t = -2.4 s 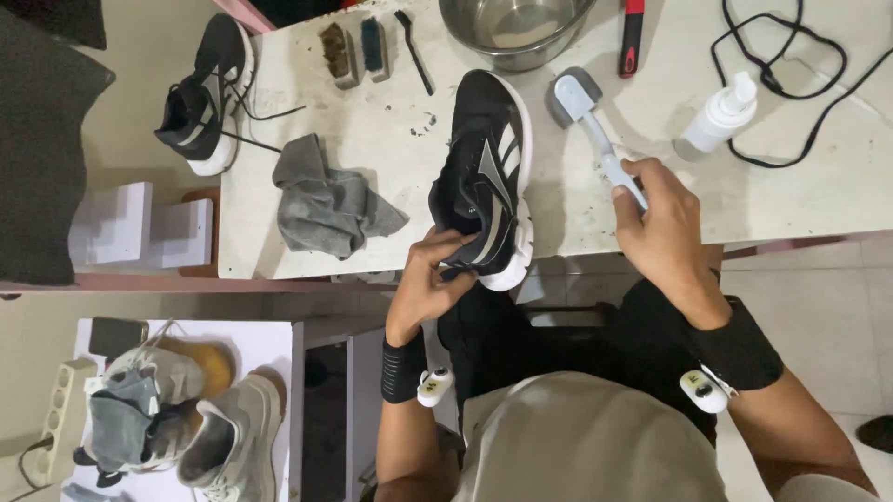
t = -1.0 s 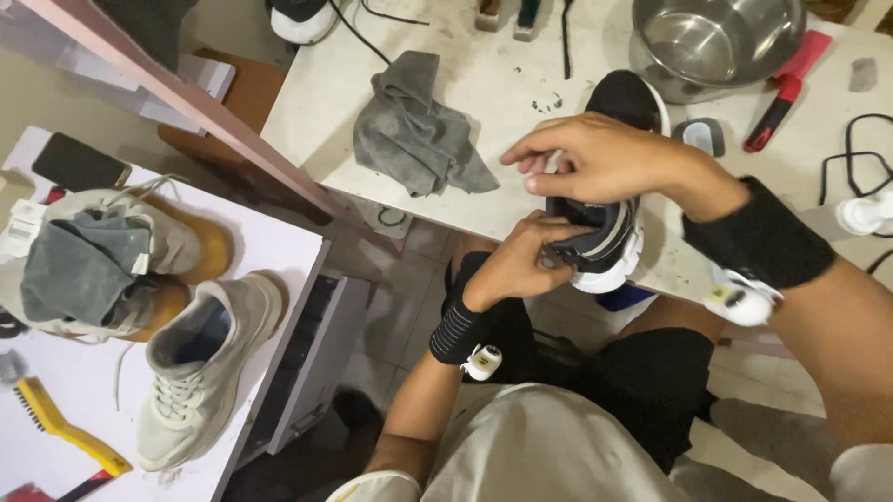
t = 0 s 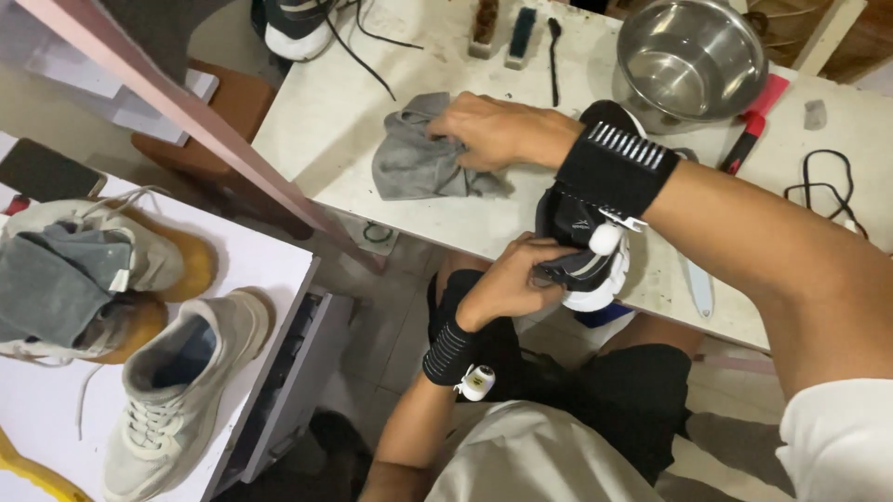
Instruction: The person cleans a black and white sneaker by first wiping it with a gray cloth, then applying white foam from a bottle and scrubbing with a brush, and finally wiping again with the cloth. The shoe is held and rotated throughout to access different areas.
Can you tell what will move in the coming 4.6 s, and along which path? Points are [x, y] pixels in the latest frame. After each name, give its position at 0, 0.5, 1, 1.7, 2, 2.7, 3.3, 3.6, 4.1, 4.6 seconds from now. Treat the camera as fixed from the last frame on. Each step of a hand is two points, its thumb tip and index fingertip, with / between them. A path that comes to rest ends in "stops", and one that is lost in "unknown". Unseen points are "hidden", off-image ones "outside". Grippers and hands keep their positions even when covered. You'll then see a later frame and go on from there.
black and white sneaker: [586, 223] [607, 232] [628, 209] [634, 209] [632, 208] [638, 205] [633, 196] [626, 197] [628, 201] [636, 206]
gray cloth: [426, 151] [650, 166] [631, 217] [608, 275] [603, 286] [648, 258] [620, 281] [593, 287] [615, 298] [641, 283]
left hand: [565, 286]/[589, 259] [572, 288]/[590, 269] [586, 292]/[603, 280] [582, 289]/[600, 288] [588, 289]/[605, 285] [602, 294]/[610, 283] [602, 290]/[603, 278] [592, 290]/[597, 286] [588, 290]/[603, 282] [609, 302]/[610, 286]
right hand: [462, 157]/[448, 150] [773, 144]/[771, 128] unknown

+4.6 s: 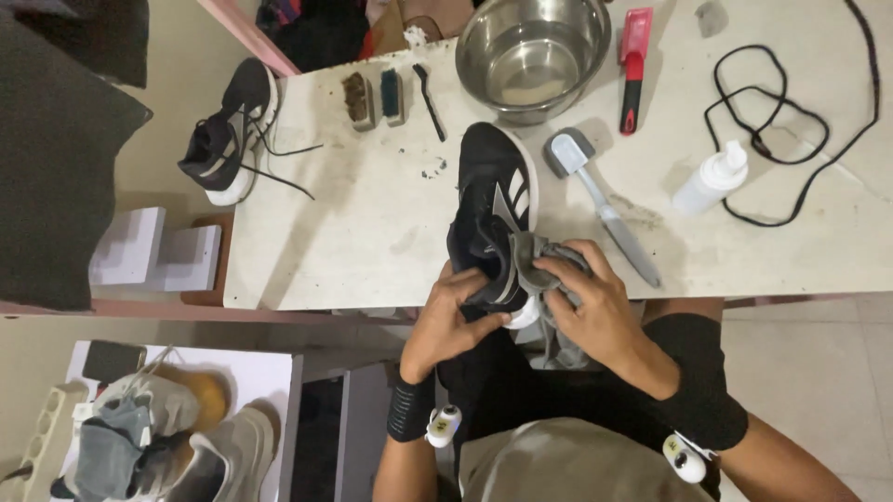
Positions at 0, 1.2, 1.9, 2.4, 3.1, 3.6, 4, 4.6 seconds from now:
black and white sneaker: [494, 220] [478, 238] [479, 232] [485, 227] [477, 234] stops
gray cloth: [550, 282] [558, 259] [541, 260] [550, 312] [531, 240] [570, 294] [531, 232] [533, 286]
left hand: [507, 318]/[498, 305] [489, 328]/[480, 321] [491, 322]/[488, 313] [493, 327]/[494, 279] stops
right hand: [559, 279]/[533, 262] [517, 197]/[507, 183] [513, 206]/[498, 197] [528, 261]/[503, 253] [508, 185]/[485, 168] [532, 241]/[513, 234] [511, 166]/[497, 139] [522, 244]/[513, 225]

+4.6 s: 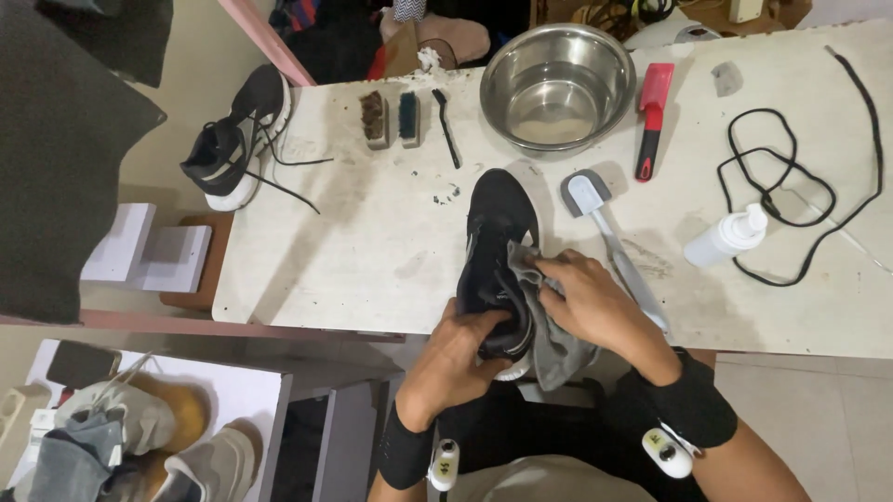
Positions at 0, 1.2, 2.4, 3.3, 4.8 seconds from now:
black and white sneaker: [497, 268] [497, 263] [498, 268] [499, 269] [469, 288]
gray cloth: [550, 328] [529, 309] [535, 381] [549, 368] [380, 274]
left hand: [505, 366]/[512, 319] [513, 363]/[517, 323] [512, 365]/[517, 330] [508, 362]/[516, 336] [363, 298]/[338, 279]
right hand: [543, 285]/[531, 263] [540, 293]/[522, 257] [540, 377]/[531, 357] [547, 358]/[562, 366] [489, 363]/[480, 328]

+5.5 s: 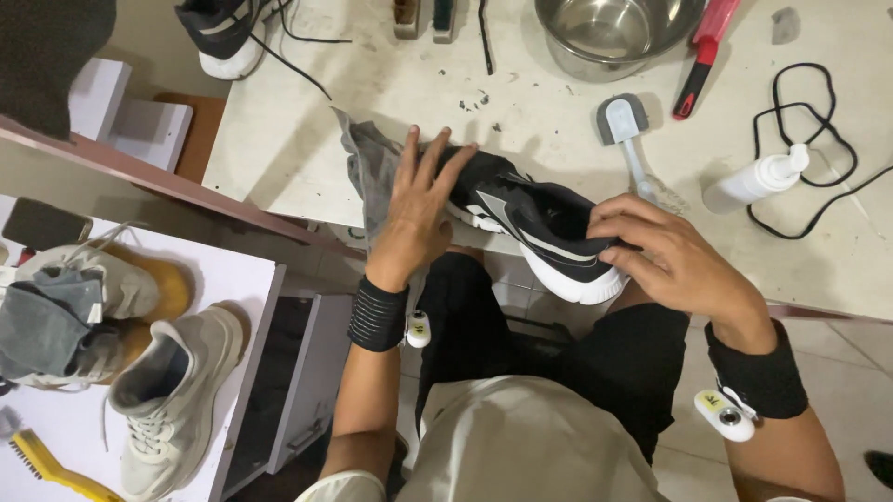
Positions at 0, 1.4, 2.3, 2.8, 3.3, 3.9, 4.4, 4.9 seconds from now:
black and white sneaker: [527, 220] [544, 206] [567, 190] [563, 188] stops
white foam pump bottle: [755, 180] [755, 180] [758, 189] [601, 232] [572, 225] [632, 174] [602, 198] [618, 197]
left hand: [425, 219]/[468, 147] [494, 280]/[480, 255] [532, 265]/[509, 249] [522, 269]/[506, 245] stops
right hand: [604, 251]/[586, 243] [629, 168]/[634, 139] [746, 194]/[835, 156] [589, 242]/[617, 188] [570, 227]/[571, 182] [621, 179]/[644, 114] [598, 208]/[610, 148] [606, 209]/[629, 146]

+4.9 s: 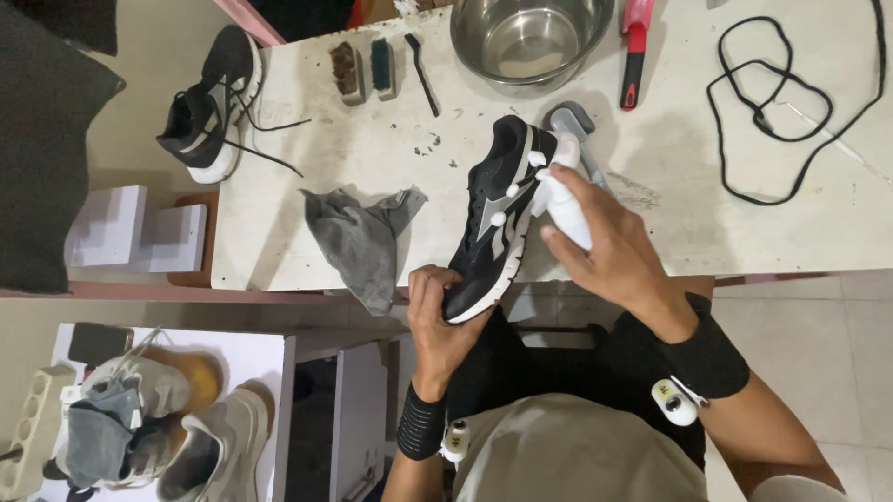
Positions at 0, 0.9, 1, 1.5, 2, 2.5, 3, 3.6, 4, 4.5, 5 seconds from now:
gray long-handled brush: [592, 167] [592, 167] [592, 167] [598, 170] [561, 247] [534, 264] [527, 276] [529, 283] [554, 244] [582, 237] [583, 228]
white foam pump bottle: [567, 209] [722, 183] stops
right hand: [549, 227]/[551, 165] [677, 192]/[798, 141] [684, 202]/[788, 172] [619, 216]/[620, 184] [611, 283]/[604, 253] [601, 293]/[587, 268] [600, 298]/[580, 272] [593, 300]/[580, 278] [609, 262]/[600, 242] [636, 254]/[624, 237] [639, 250]/[627, 232]

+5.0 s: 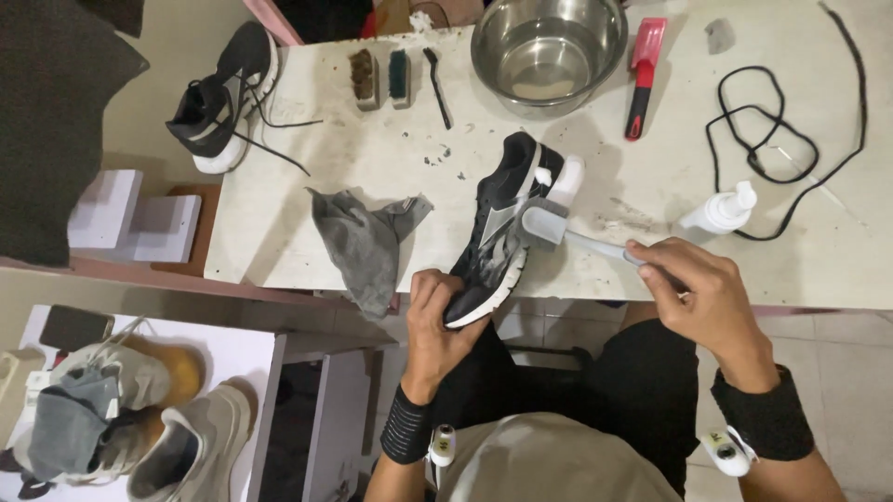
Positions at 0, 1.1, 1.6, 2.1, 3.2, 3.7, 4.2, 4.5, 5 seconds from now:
black and white sneaker: [505, 227] [510, 231] [511, 231] [513, 227] [503, 237] [508, 242] [513, 248] stops
gray long-handled brush: [593, 244] [582, 240] [577, 236] [584, 186] [596, 243] [602, 200] [606, 200] [624, 234] [616, 212]
left hand: [492, 306]/[465, 291] [497, 311]/[484, 284] [495, 312]/[485, 284] [496, 315]/[488, 286] [478, 316]/[473, 293] [475, 321]/[472, 302] stops
right hand: [640, 271]/[629, 253] [615, 266]/[607, 250] [608, 261]/[599, 248] [620, 219]/[609, 205] [634, 264]/[624, 249] [636, 224]/[624, 210] [643, 223]/[628, 207] [662, 264]/[647, 248] [648, 238]/[636, 223]

